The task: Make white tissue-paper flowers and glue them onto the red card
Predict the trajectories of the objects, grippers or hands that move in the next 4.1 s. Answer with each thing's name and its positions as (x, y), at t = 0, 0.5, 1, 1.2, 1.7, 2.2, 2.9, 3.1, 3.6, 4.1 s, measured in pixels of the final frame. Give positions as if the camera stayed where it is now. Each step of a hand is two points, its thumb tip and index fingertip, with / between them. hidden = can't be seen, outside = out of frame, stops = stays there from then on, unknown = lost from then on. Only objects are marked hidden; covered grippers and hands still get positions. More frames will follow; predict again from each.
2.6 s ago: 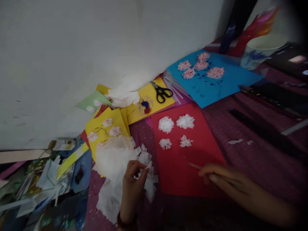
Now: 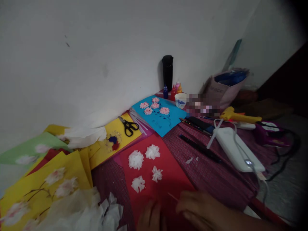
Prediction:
flat wooden stick: (185, 207) (187, 183) (185, 185) (185, 186) (187, 177) (192, 178) (178, 171) (176, 168) (179, 165) (183, 179)
small white tissue piece: hidden hidden outside outside (155, 195) (168, 182) (159, 189) (160, 192) (160, 189) (159, 174)
right hand: (187, 213)/(182, 222) (185, 179)/(185, 190) unknown

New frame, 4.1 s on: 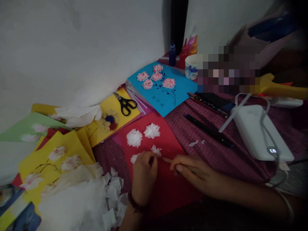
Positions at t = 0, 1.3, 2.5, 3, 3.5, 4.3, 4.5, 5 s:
flat wooden stick: (182, 166) (183, 168) (178, 174) (175, 161) (176, 160) (169, 169) stops
small white tissue piece: hidden hidden hidden (147, 179) (154, 155) (153, 152) (148, 153) (150, 154)
left hand: (154, 157)/(157, 158) outside/(119, 217) unknown
right hand: (177, 165)/(175, 174) (183, 169)/(184, 172) (173, 177)/(170, 183) (171, 162)/(166, 168) (174, 160)/(169, 166) (169, 175)/(169, 184) (169, 175)/(169, 185) (168, 175)/(167, 183)

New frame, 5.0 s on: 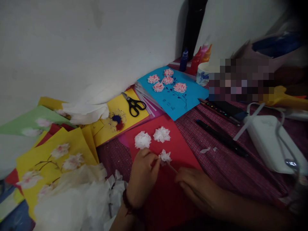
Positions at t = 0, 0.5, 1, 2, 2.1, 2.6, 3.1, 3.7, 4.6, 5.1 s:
flat wooden stick: (181, 176) (182, 177) (179, 189) (185, 170) (175, 180) (165, 164) (172, 176) (164, 177) (170, 176) (168, 179)
small white tissue piece: (160, 158) (137, 153) (141, 158) (138, 171) (138, 172) (137, 189) (144, 178) (139, 185) (147, 178) (147, 169)
small white tissue piece: hidden hidden hidden (166, 175) (155, 180) (148, 164) (148, 168) (149, 167) (152, 165) (154, 162)
left hand: (158, 159)/(159, 165) (136, 156)/(135, 163) (135, 161)/(140, 162) (137, 171)/(138, 173) (136, 171)/(138, 174) (134, 184)/(135, 188) (141, 178)/(141, 181) (136, 183)/(137, 186) (142, 177)/(145, 181) (142, 167)/(144, 171)
right hand: (181, 183)/(180, 191) (180, 182)/(178, 190) (176, 185)/(175, 190) (184, 169)/(182, 181) (173, 179)/(169, 186) (162, 164)/(157, 167) (169, 176)/(165, 183) (160, 179)/(154, 181) (162, 175)/(156, 177) (166, 178)/(158, 180)

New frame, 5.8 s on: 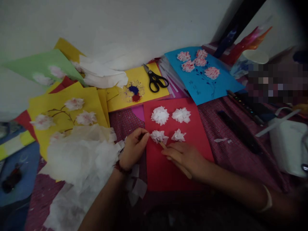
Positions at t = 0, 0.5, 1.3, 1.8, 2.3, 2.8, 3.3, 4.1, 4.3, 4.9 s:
flat wooden stick: (174, 160) (196, 159) (191, 152) (187, 142) (182, 151) (192, 148) (181, 153) (189, 157) (196, 161) (185, 157)
small white tissue piece: hidden (143, 196) (156, 152) (151, 140) (151, 144) (162, 148) (160, 141) hidden hidden hidden
left hand: (148, 135)/(150, 138) (147, 195)/(150, 185) (149, 147)/(153, 149) (148, 137)/(148, 141) (148, 141)/(149, 145) (155, 147)/(157, 152) (155, 139)/(158, 143) (140, 130)/(142, 130) (128, 141)/(133, 141) (131, 171)/(136, 171)
right hand: (170, 158)/(164, 158) (184, 158)/(181, 166) (182, 151)/(177, 153) (178, 141)/(172, 144) (175, 150)/(169, 152) (184, 146)/(178, 147) (175, 152)/(170, 155) (188, 160)/(180, 162) (185, 160)/(179, 162) (180, 159)/(174, 160)

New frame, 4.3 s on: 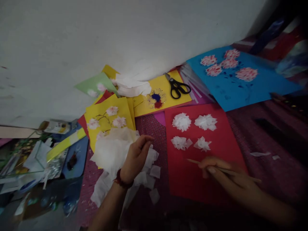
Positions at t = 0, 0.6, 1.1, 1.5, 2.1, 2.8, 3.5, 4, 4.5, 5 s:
flat wooden stick: (222, 171) (208, 165) (227, 184) (214, 178) (229, 170) (229, 148) (215, 138) (205, 139) (228, 144) (207, 161)
small white tissue piece: (155, 171) (158, 167) (176, 160) (181, 160) (192, 171) (202, 154) (195, 140) (189, 141) hidden hidden
left hand: (151, 143)/(155, 143) (153, 170)/(157, 171) (175, 159)/(174, 163) (179, 159)/(180, 161) (185, 173)/(189, 176) (180, 144)/(186, 136) (176, 142)/(181, 144) (176, 145)/(183, 133) (167, 136)/(173, 130) (154, 205)/(159, 197)
right hand: (208, 167)/(202, 169) (203, 166)/(195, 166) (223, 181)/(213, 185) (211, 180)/(202, 181) (210, 165)/(204, 168) (219, 144)/(216, 151) (207, 136)/(202, 142) (198, 139)/(192, 142) (214, 142)/(208, 155) (197, 162)/(197, 166)

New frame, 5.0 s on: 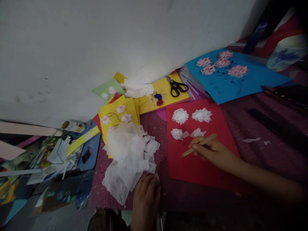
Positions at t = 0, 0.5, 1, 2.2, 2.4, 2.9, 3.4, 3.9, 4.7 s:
flat wooden stick: (199, 145) (213, 150) (208, 135) (209, 133) (208, 130) (213, 124) (220, 119) stops
small white tissue piece: (157, 179) (160, 150) (177, 135) (183, 138) (185, 135) (190, 127) (195, 124) (195, 123) (193, 127)
left hand: (155, 187)/(160, 180) (163, 152)/(159, 156) (182, 138)/(180, 137) (180, 140)/(188, 136) (179, 141)/(185, 137) (180, 131)/(185, 122) (179, 130)/(181, 134) (183, 135)/(187, 133) (165, 132)/(169, 129)
right hand: (191, 145)/(191, 150) (202, 147)/(195, 151) (206, 138)/(199, 137) (201, 129)/(196, 135) (202, 131)/(198, 133) (212, 117)/(207, 123) (220, 112)/(214, 117) (220, 112)/(215, 118) (215, 114)/(212, 121)

